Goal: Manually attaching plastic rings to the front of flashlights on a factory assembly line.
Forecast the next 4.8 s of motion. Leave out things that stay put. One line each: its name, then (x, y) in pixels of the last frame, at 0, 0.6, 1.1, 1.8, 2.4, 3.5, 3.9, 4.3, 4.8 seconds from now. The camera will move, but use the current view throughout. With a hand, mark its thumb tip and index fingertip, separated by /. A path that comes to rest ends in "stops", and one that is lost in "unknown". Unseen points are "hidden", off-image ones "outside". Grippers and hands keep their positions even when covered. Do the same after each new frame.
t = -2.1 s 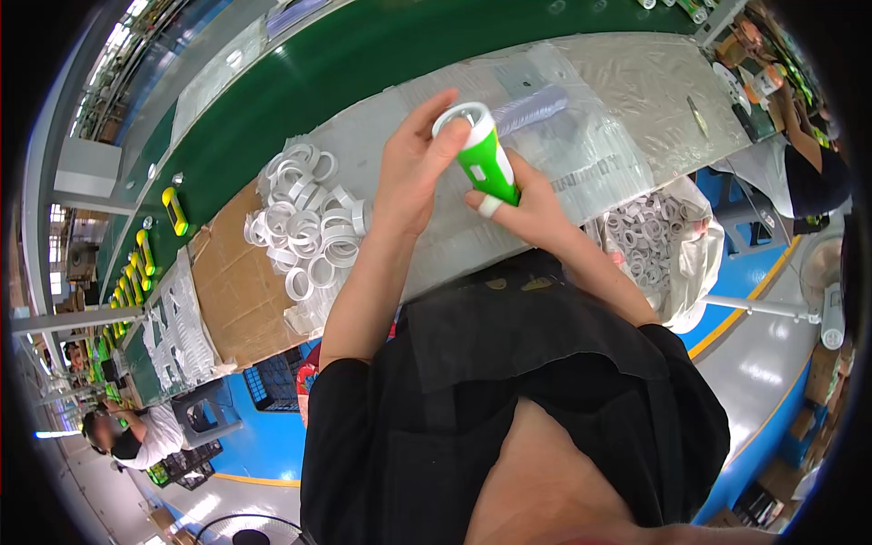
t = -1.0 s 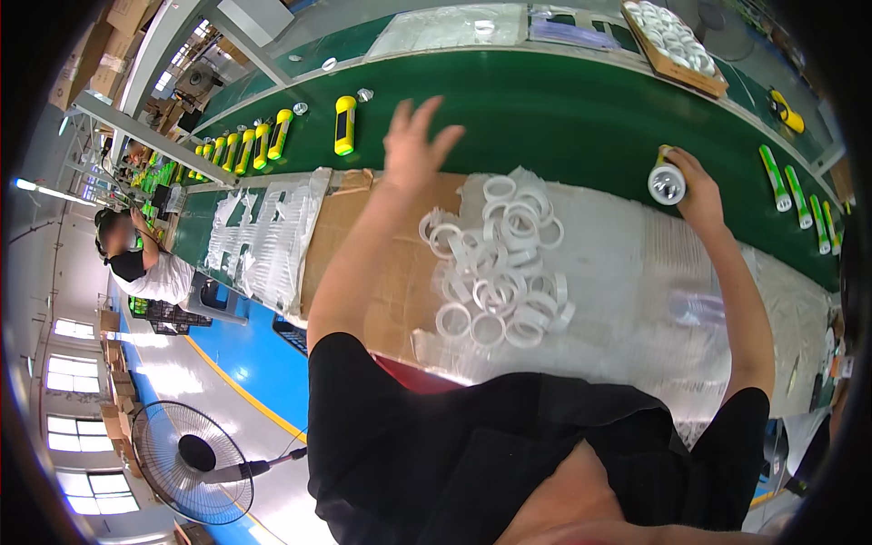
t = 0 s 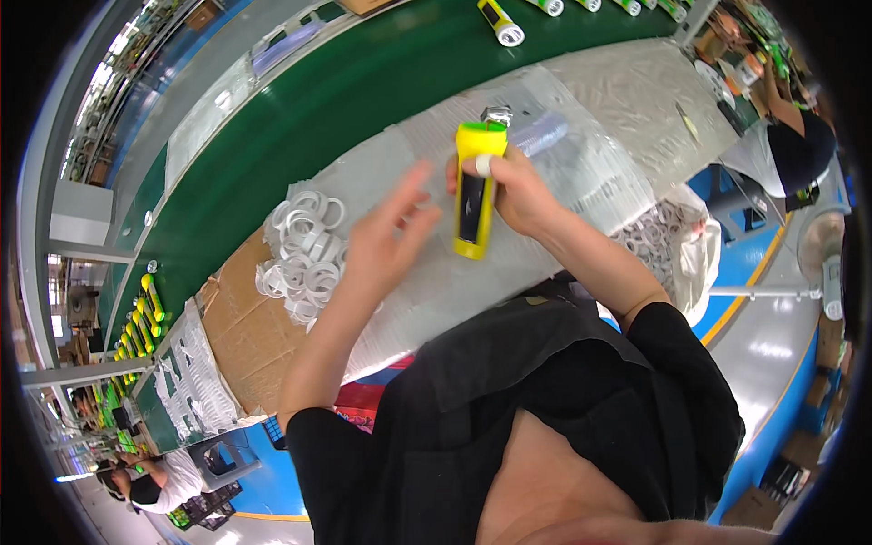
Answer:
green and yellow flashlight: (477, 188) (545, 292) (590, 284) (616, 233) (618, 292) (582, 428) (571, 434) (528, 414) (495, 317)
clear plastic lens: hidden hidden hidden hidden hidden (441, 243) (459, 265) (474, 304) (462, 265)
left hand: (429, 212)/(425, 169) (490, 231)/(511, 221) (546, 143)/(547, 118) (512, 189)/(500, 130) (459, 200)/(443, 171) (464, 257)/(431, 219) (476, 282)/(454, 248) (479, 326)/(471, 286) (462, 280)/(462, 243)
right hand: (473, 158)/(454, 140) (490, 255)/(471, 235) (563, 222)/(540, 204) (586, 200)/(549, 192) (604, 224)/(563, 207) (612, 325)/(573, 282) (577, 323)/(539, 285) (495, 326)/(463, 289) (461, 278)/(445, 267)

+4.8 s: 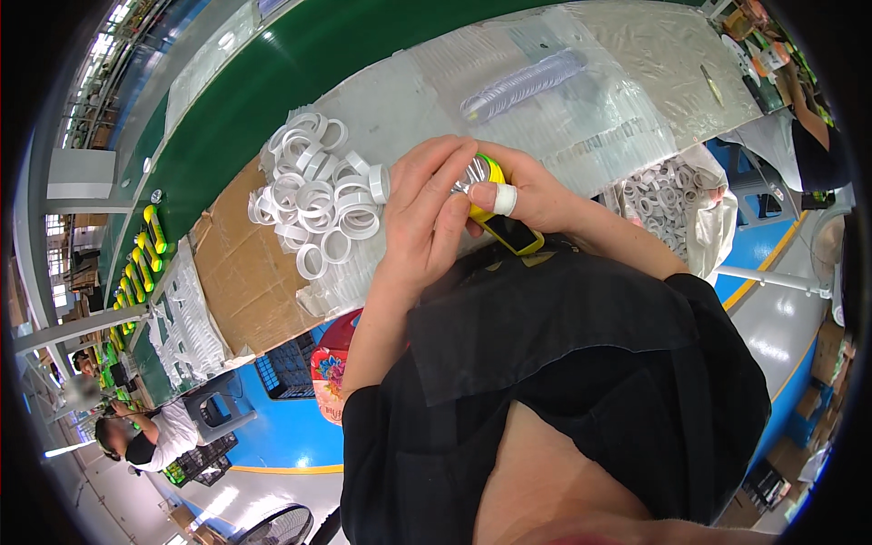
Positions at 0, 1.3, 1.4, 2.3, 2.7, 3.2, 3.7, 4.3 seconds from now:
green and yellow flashlight: (501, 211) (475, 116) (467, 120) (468, 132) (468, 131) (512, 117) (476, 130) (437, 120)
clear plastic lens: (466, 173) (465, 92) (452, 96) (452, 108) (455, 111) (511, 90) (467, 118) (427, 97)
left hand: (465, 190)/(468, 149) (432, 100)/(409, 56) (444, 117)/(439, 73) (441, 128)/(454, 84) (439, 146)/(449, 101) (471, 104)/(458, 77) (473, 108)/(469, 79) (342, 148)/(334, 143)
right hand: (464, 185)/(447, 178) (458, 104)/(443, 79) (446, 108)/(431, 82) (444, 121)/(422, 92) (447, 132)/(427, 98) (518, 98)/(488, 71) (463, 150)/(446, 101) (414, 114)/(406, 84)

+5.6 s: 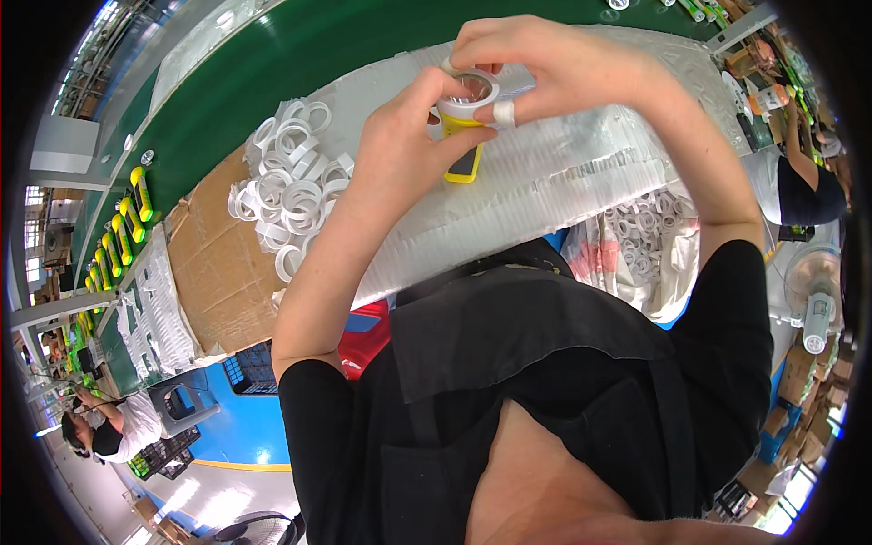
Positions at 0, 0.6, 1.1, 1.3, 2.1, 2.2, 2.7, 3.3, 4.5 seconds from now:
green and yellow flashlight: (463, 136) (476, 136) (479, 137) (478, 133) (480, 131) (487, 114) (384, 18) outside hidden
green and yellow flashlight: (140, 193) (140, 193) (140, 193) (140, 193) (140, 193) (140, 193) (140, 193) (166, 153) (502, 204)
white plastic ring: (466, 94) (488, 94) (490, 76) (490, 81) (498, 86) (518, 79) outside outside hidden
clear plastic lens: (466, 90) (489, 89) (492, 87) (493, 86) (498, 82) (522, 77) hidden hidden hidden
left hand: (488, 137)/(465, 97) (513, 131)/(485, 96) (515, 114)/(483, 81) (511, 116)/(479, 84) (509, 133)/(467, 45) (510, 170)/(466, 36) (377, 45)/(350, 8) (181, 157)/(180, 151) (449, 149)/(485, 141)
right hand: (494, 109)/(471, 70) (518, 111)/(499, 74) (479, 90)/(509, 55) (484, 103)/(497, 51) (491, 101)/(495, 59) (511, 111)/(506, 47) outside outside (470, 187)/(449, 160)

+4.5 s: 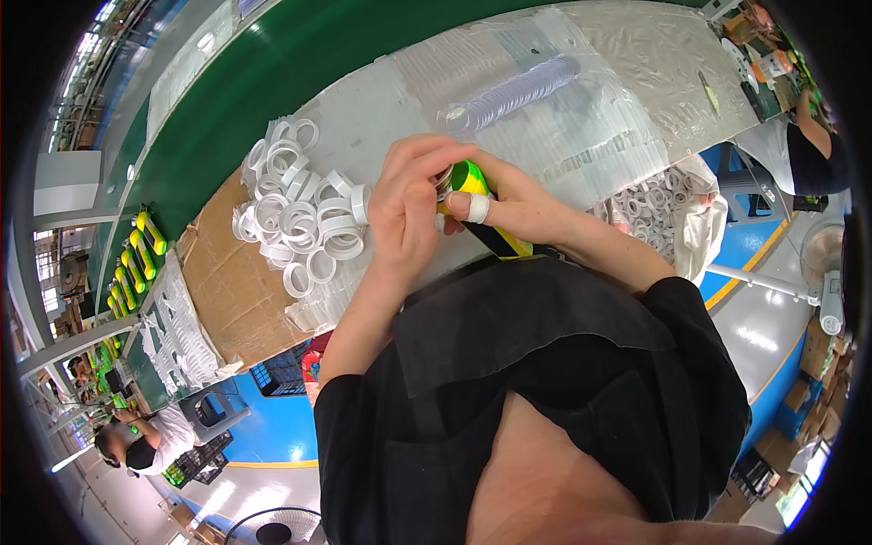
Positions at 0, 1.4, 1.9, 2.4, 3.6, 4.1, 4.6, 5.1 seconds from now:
green and yellow flashlight: (484, 213) (522, 199) (483, 209) (451, 214) (426, 179) (421, 161) (437, 181) (447, 186)
white plastic ring: hidden hidden hidden hidden (456, 84) (390, 127) (439, 121) (456, 127)
clear plastic lens: hidden (456, 116) (464, 172) (444, 177) hidden hidden (440, 118) (456, 120)
left hand: (418, 169)/(459, 150) (462, 133)/(445, 100) (451, 188)/(461, 145) (430, 189)/(426, 149) (467, 120)/(440, 101) (414, 168)/(395, 136) (461, 168)/(439, 124) (480, 164)/(444, 128)
right hand: (448, 199)/(430, 169) (508, 143)/(479, 135) (461, 182)/(443, 168) (446, 175)/(423, 160) (402, 181)/(388, 134) (405, 149)/(390, 106) (455, 141)/(440, 92) (472, 148)/(474, 113)

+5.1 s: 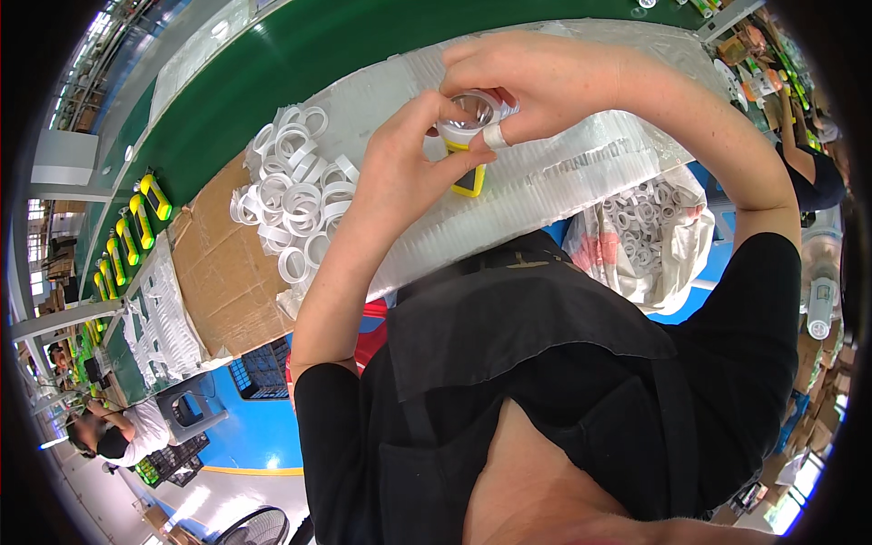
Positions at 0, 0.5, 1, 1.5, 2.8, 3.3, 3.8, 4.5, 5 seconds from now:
green and yellow flashlight: (469, 153) (473, 154) (480, 153) (474, 150) (448, 166) (473, 163) (478, 177) (477, 193) (455, 156)
white plastic ring: (470, 114) (478, 105) (484, 100) (479, 98) (430, 152) (466, 127) (473, 143) (457, 162) (440, 144)
clear plastic lens: (470, 109) (479, 101) (486, 97) (480, 96) (430, 150) (466, 123) (473, 140) (456, 160) (439, 143)
left hand: (488, 153)/(458, 116) (496, 143)/(474, 111) (505, 138)/(480, 105) (495, 135)/(472, 101) (480, 173)/(442, 85) (503, 166)/(445, 62) (501, 171)/(457, 72) (488, 187)/(492, 138) (479, 138)/(454, 111)
right hand: (484, 134)/(487, 103) (476, 127)/(487, 88) (486, 121)/(499, 78) (470, 119)/(505, 77) (444, 204)/(441, 158) (461, 213)/(442, 189) (477, 225)/(452, 206) (478, 239)/(457, 215) (446, 185)/(464, 136)

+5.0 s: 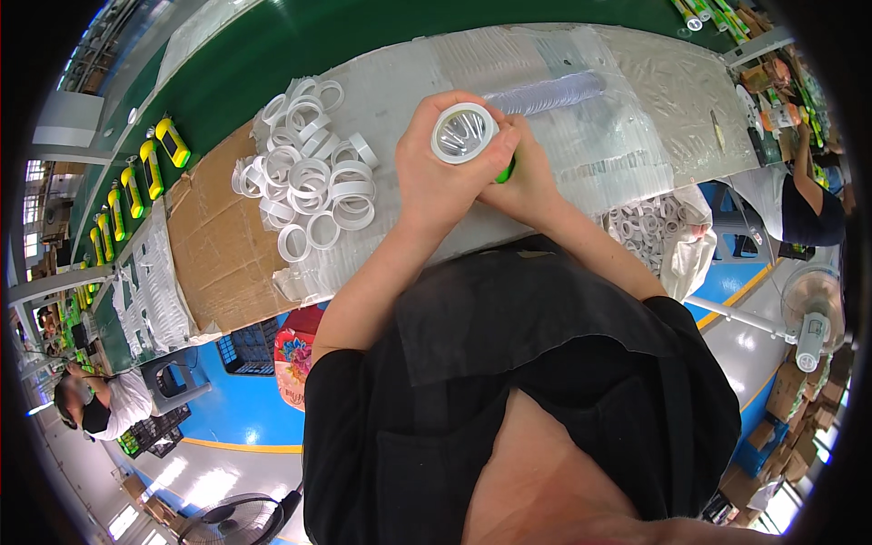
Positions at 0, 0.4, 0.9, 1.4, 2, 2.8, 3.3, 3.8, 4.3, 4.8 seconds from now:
green and yellow flashlight: (477, 147) (526, 201) (674, 231) (618, 224) (521, 176) (503, 150) (482, 134) (459, 99) outside outside
green and yellow flashlight: (172, 143) (172, 143) (172, 143) (172, 143) (172, 143) (172, 143) (172, 143) (172, 143) (185, 116) (339, 31)
white plastic ring: (463, 134) (511, 161) (699, 210) (618, 201) (509, 163) (491, 103) (482, 108) (475, 99) outside outside
clear plastic lens: (462, 132) (511, 158) (702, 209) (618, 197) (508, 161) (490, 97) (482, 104) (478, 99) outside outside
left hand: (506, 133)/(483, 102) (554, 175)/(539, 145) (507, 159)/(508, 141) (533, 195)/(528, 145) (551, 197)/(535, 131) (520, 155)/(477, 86) (508, 151)/(466, 80) (494, 141)/(463, 73) (231, 106)/(211, 101) (356, 97)/(356, 70)
right hand: (463, 176)/(486, 128) (500, 234)/(490, 189) (623, 237)/(630, 222) (577, 243)/(593, 230) (509, 214)/(513, 169) (521, 164)/(477, 158) (506, 162)/(462, 142) (487, 150)/(477, 60) outside (438, 28)/(435, 29)

